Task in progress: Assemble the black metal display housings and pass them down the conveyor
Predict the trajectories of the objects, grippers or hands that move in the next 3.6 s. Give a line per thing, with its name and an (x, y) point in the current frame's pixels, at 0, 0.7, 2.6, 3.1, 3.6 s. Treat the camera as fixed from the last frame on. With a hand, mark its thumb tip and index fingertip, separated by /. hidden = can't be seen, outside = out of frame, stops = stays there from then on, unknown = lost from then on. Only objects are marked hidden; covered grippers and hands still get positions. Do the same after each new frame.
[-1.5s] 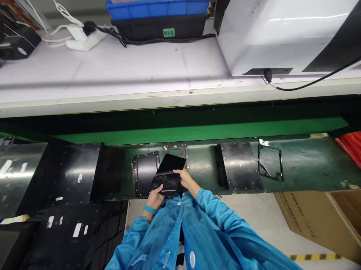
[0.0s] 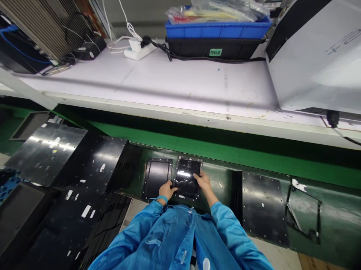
glossy black display panel: (187, 177) (189, 183) (191, 175) (191, 168) (191, 174)
left hand: (175, 188)/(172, 186) (178, 201)/(174, 197) (184, 171)/(182, 162) (186, 169)/(182, 164) (186, 169)/(181, 161)
right hand: (194, 174)/(196, 172) (198, 203)/(203, 202) (202, 171)/(202, 167) unknown

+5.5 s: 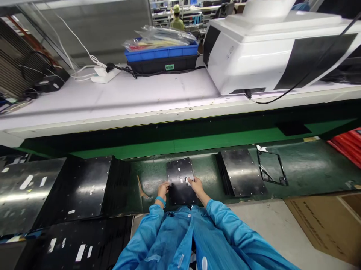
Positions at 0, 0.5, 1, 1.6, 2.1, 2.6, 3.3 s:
black metal housing cover: (181, 181) (183, 183) (190, 182) (235, 172) (243, 174) hidden hidden
black metal housing cover: (82, 187) (82, 187) (82, 187) (82, 187) (82, 187) (89, 181) (85, 180)
left hand: (169, 185)/(169, 183) (173, 185)/(171, 183) (177, 185)/(181, 183) (232, 186)/(227, 174) (158, 182)/(157, 182) (78, 199)/(70, 202) (70, 204)/(57, 211)

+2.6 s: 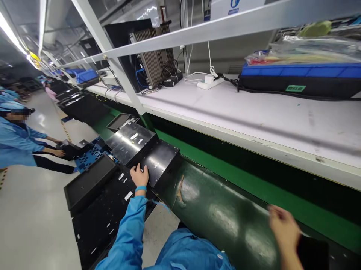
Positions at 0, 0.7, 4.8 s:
black metal housing cover: (156, 162) (157, 160) (198, 207)
left hand: (144, 168)/(140, 166) (140, 168)/(132, 167) (212, 241)/(213, 224)

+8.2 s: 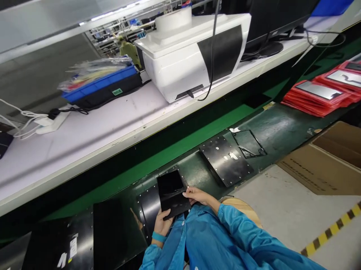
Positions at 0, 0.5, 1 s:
left hand: (170, 211)/(169, 199) (176, 219)/(175, 208) (173, 207)/(170, 208)

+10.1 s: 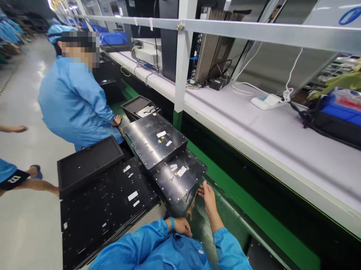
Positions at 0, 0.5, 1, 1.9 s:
black metal housing with stickers: (179, 175) (181, 174) (190, 188) (230, 237)
left hand: (196, 239)/(188, 237) (161, 188)/(160, 193) (168, 193)/(171, 192) outside/(231, 242)
right hand: (204, 181)/(201, 185) (191, 174)/(197, 184) (206, 198)/(208, 196) (231, 241)/(233, 242)

